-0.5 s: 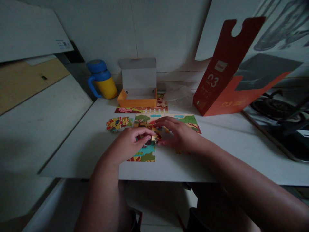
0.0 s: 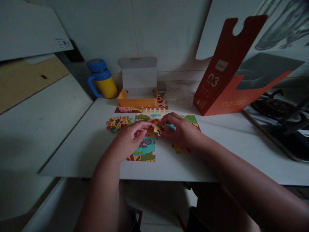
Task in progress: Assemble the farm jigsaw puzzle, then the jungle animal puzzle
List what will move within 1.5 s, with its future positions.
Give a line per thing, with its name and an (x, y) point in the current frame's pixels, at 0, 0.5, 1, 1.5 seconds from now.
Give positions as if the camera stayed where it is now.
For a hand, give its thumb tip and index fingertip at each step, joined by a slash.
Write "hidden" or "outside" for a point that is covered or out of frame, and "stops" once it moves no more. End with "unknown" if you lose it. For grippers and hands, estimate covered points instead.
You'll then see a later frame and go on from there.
left hand: (146, 131)/(152, 125) (145, 133)/(148, 133) stops

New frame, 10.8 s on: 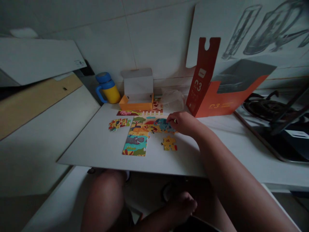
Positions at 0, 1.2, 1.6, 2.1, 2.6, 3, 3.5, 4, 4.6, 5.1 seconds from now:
yellow spotted puzzle piece: (169, 144) (163, 139) (163, 137) (163, 136) (163, 137) (163, 137) (162, 137) (159, 139) stops
dark monkey puzzle piece: hidden hidden hidden hidden hidden (111, 125) (107, 118) (144, 125) (153, 133) (154, 134)
left hand: (199, 204)/(200, 209) (116, 111)/(116, 117) (117, 112)/(116, 118) (117, 112)/(117, 117) (113, 115)/(112, 120) (120, 132)/(115, 121) (116, 116)/(112, 118) (143, 129)/(142, 127) (143, 127)/(142, 127) (142, 131)/(141, 133)
right hand: (173, 122)/(167, 123) (168, 146)/(168, 134) (169, 144)/(167, 133) (166, 144)/(165, 131) (164, 140)/(164, 133) (164, 136)/(164, 134) (164, 136)/(164, 133) (151, 130)/(151, 125) (154, 132)/(152, 130) (158, 135)/(155, 132)

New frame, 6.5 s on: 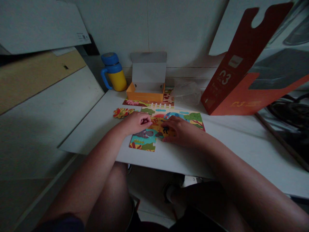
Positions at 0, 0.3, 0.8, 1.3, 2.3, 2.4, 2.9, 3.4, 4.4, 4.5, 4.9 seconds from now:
red lion puzzle piece: hidden hidden hidden (116, 113) (154, 128) (156, 129) (186, 131) (188, 135) (188, 136) stops
left hand: (151, 124)/(148, 126) (151, 123)/(148, 126) (142, 112)/(141, 114) (125, 111)/(117, 111) (156, 123)/(145, 121) (159, 127)/(147, 124) (148, 114)/(140, 117) (146, 114)/(138, 118) (145, 113)/(138, 118) (143, 111)/(136, 116) (126, 108)/(121, 109)
right hand: (163, 140)/(160, 127) (166, 135)/(163, 129) (166, 134)/(166, 129) (173, 122)/(173, 122) (163, 131)/(163, 129) (162, 132)/(162, 131) (187, 125)/(189, 130) (188, 130)/(191, 132) (185, 132)/(189, 132) (185, 133)/(187, 131) (183, 127)/(186, 128)

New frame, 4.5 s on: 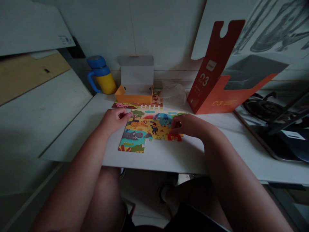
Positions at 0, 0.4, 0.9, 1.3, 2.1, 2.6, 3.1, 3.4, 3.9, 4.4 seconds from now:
yellow and green puzzle piece: hidden (111, 114) (110, 116) (110, 115) (142, 121) (153, 128) (151, 145) stops
left hand: (132, 114)/(125, 119) (115, 112)/(111, 113) (120, 118)/(112, 114) (119, 117)/(109, 113) (150, 127)/(144, 117) (140, 115)/(136, 117) (140, 116)/(132, 123) stops
right hand: (173, 133)/(175, 131) (171, 128)/(174, 128) (171, 126)/(173, 127) (170, 125)/(173, 126) (150, 123)/(151, 128) (153, 122)/(156, 125) (148, 141)/(150, 138) (150, 141)/(151, 139) (150, 138)/(153, 139) (150, 145)/(152, 138)

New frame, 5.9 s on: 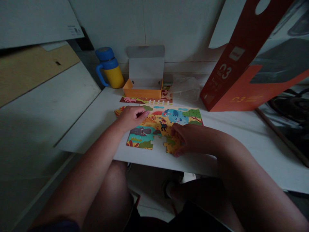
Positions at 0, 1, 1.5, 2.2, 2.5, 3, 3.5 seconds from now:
red leaf-pattern puzzle piece: hidden hidden hidden (120, 109) (119, 109) (125, 103) (151, 123)
left hand: (148, 113)/(139, 119) (147, 112)/(139, 119) (147, 112)/(139, 119) (128, 113)/(121, 110) (128, 113)/(120, 109) (128, 103)/(122, 103) (150, 121)/(149, 114)
right hand: (177, 156)/(174, 138) (177, 156)/(173, 137) (176, 156)/(174, 138) (170, 136)/(182, 141) (169, 134)/(182, 139) (171, 120)/(179, 130) (165, 121)/(165, 122)

